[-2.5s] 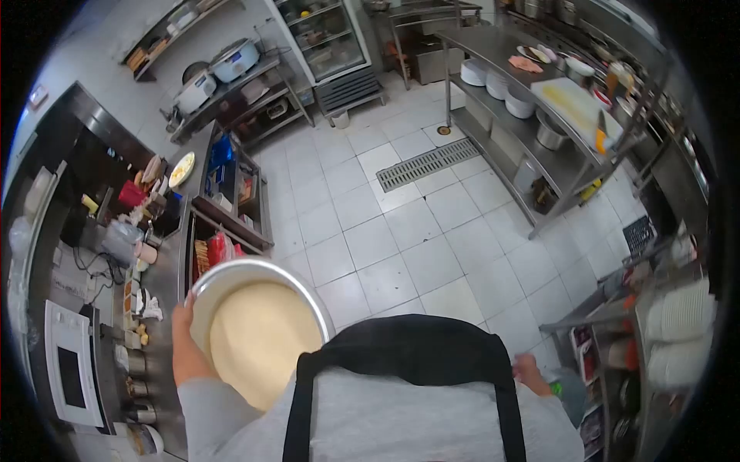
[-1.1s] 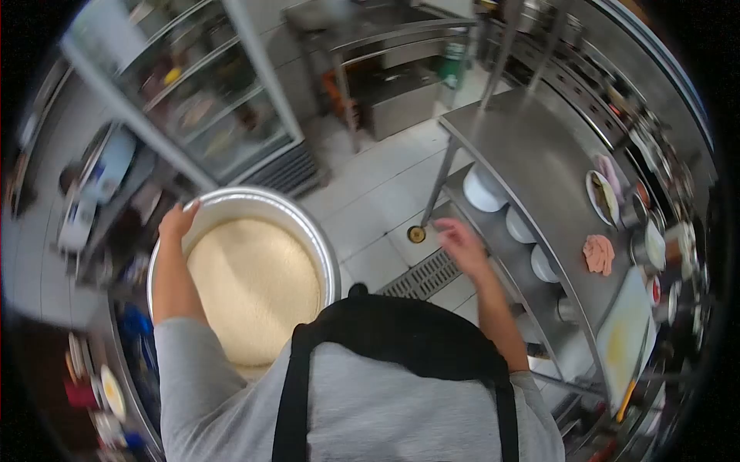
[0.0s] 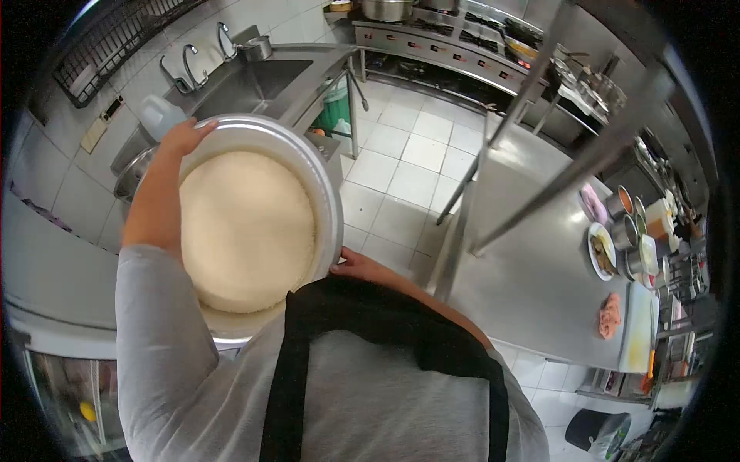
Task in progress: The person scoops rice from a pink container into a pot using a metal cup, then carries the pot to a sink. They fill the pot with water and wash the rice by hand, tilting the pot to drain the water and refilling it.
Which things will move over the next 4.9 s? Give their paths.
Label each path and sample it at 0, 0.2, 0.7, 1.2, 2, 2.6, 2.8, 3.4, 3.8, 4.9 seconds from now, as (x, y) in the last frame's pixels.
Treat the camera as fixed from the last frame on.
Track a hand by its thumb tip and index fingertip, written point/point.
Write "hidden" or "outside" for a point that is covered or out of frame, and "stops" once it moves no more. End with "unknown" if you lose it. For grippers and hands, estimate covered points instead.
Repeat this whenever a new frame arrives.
large metal pot of rice: (245, 229) (248, 196) (280, 109) (293, 69) (269, 56) (275, 53) (275, 50) (277, 47) (277, 43) (278, 50)
left hand: (216, 121)/(191, 121) (226, 104)/(205, 104) (219, 85)/(205, 95) (225, 68)/(228, 76) (227, 75)/(224, 87) (260, 53)/(255, 61) (261, 51)/(255, 59) (262, 52)/(261, 62) (259, 39)/(248, 40) (265, 60)/(264, 62)
right hand: (331, 269)/(324, 251) (320, 221)/(314, 211) (352, 53)/(356, 57) (335, 33)/(337, 30) (276, 24)/(274, 24) (234, 38)/(238, 45) (221, 27)/(220, 33) (238, 44)/(240, 45) (241, 38)/(247, 38) (255, 46)/(254, 49)

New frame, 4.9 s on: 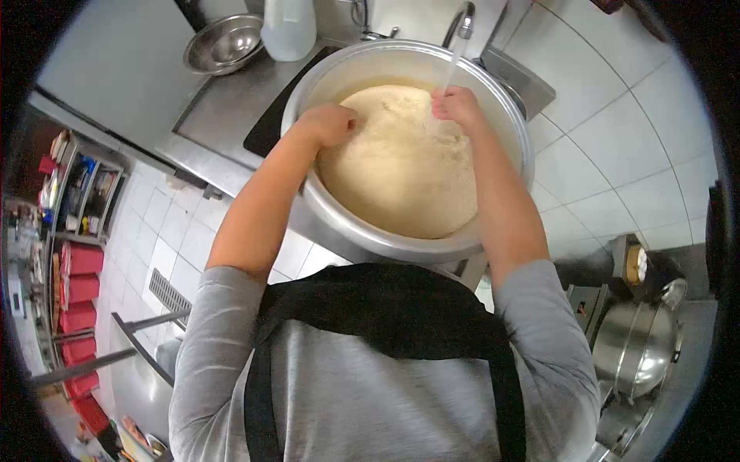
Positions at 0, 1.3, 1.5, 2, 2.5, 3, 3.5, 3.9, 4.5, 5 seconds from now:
large metal pot of rice: (407, 150) (404, 148) (399, 145) (394, 144) stops
left hand: (346, 130)/(347, 130) (313, 75)/(306, 77) (313, 77)/(307, 78) (312, 82)/(309, 81) (309, 84)/(306, 80) (314, 81)/(304, 79) (316, 80)/(306, 80) (314, 82)/(305, 79) stops
right hand: (435, 97)/(431, 97) (431, 90)/(435, 91) (395, 114)/(410, 100) (407, 159)/(395, 140) (373, 142)/(368, 117) (346, 105)/(352, 107) (384, 95)/(386, 99) (367, 198)/(356, 178) (410, 134)/(398, 121) (446, 107)/(453, 124)

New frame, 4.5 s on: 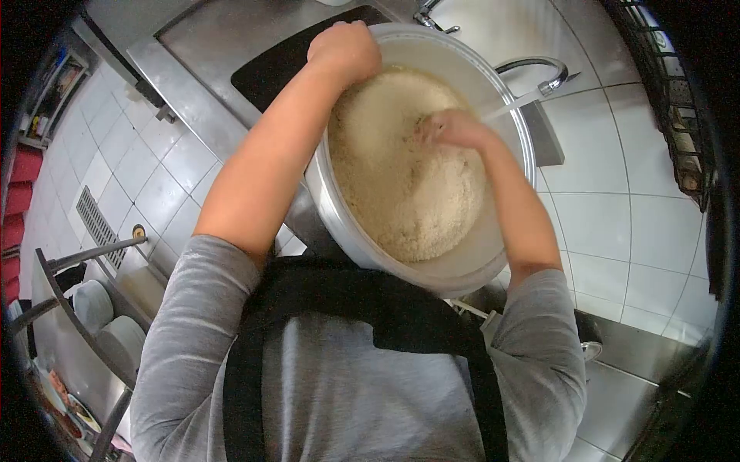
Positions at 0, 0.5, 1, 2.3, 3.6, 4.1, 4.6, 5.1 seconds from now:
right hand: (429, 144)/(420, 123) (480, 137)/(470, 150) (481, 141)/(461, 149) (374, 111)/(389, 93) (439, 241)/(421, 219) (421, 145)/(430, 131) (462, 159)/(445, 169) (374, 144)/(388, 121)

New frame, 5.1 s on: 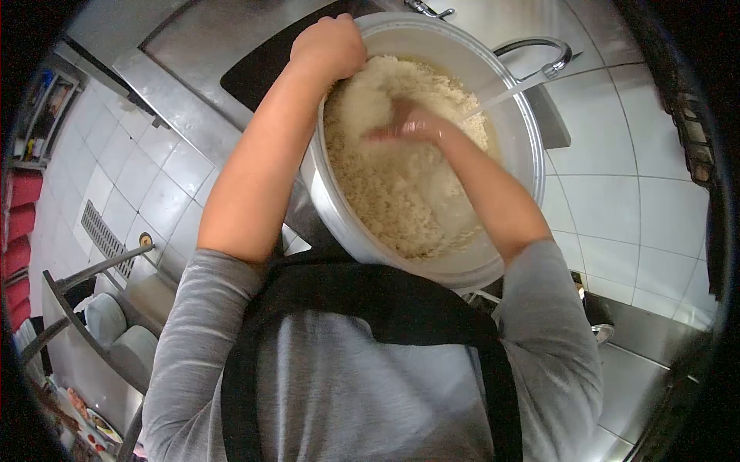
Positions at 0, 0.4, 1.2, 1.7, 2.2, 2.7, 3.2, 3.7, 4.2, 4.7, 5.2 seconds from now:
left hand: (347, 44)/(341, 29) (349, 41)/(343, 28) (348, 39)/(341, 28) (352, 39)/(343, 27) (360, 37)/(348, 21) (364, 43)/(355, 26) (363, 42)/(356, 28) (364, 41)/(356, 25) (366, 42)/(354, 27) (369, 40)/(357, 22) (369, 41)/(355, 29)
right hand: (373, 138)/(386, 113) (436, 162)/(429, 145) (403, 210)/(384, 190) (390, 219)/(390, 209) (458, 147)/(460, 153) (470, 111)/(463, 111) (396, 219)/(383, 175) (433, 133)/(424, 119) (340, 133)/(345, 127) (436, 261)/(413, 241) (436, 128)/(445, 127)

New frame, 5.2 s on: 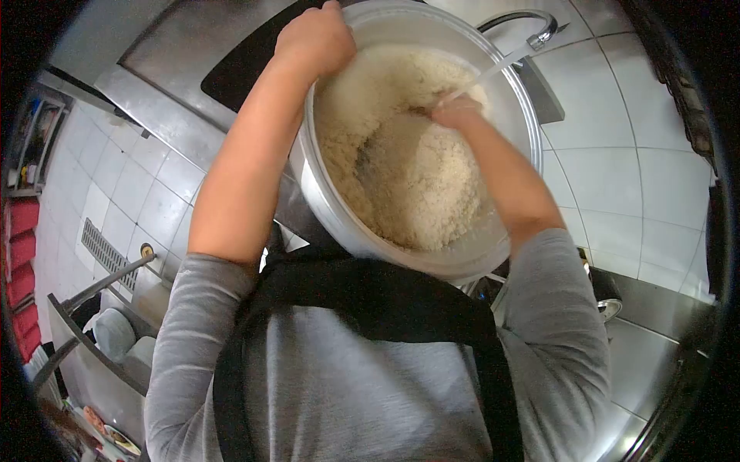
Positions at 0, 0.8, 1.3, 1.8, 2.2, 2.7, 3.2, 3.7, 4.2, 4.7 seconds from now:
right hand: (425, 110)/(434, 109) (444, 77)/(442, 75) (417, 188)/(393, 150) (361, 151)/(362, 158) (441, 122)/(446, 122) (417, 105)/(391, 111) (353, 108)/(356, 82) (412, 218)/(391, 203) (422, 101)/(422, 94) (397, 159)/(378, 172)

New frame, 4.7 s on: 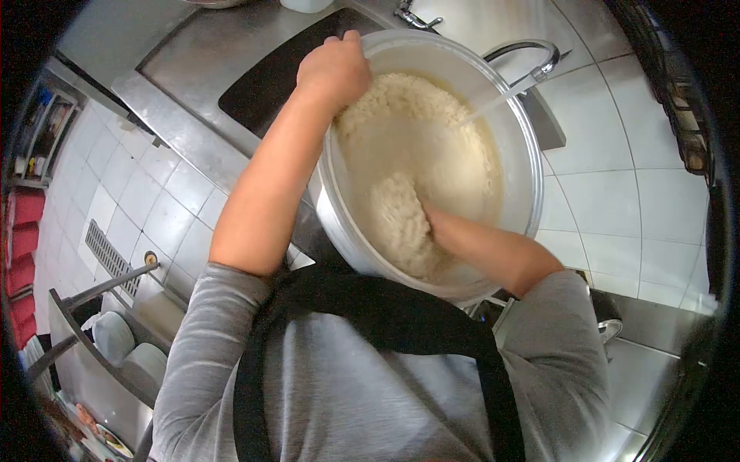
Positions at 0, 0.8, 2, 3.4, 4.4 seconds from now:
right hand: (403, 186)/(385, 197) (368, 155)/(369, 125) (453, 182)/(447, 193) (430, 250)/(413, 234) (420, 198)/(403, 208)

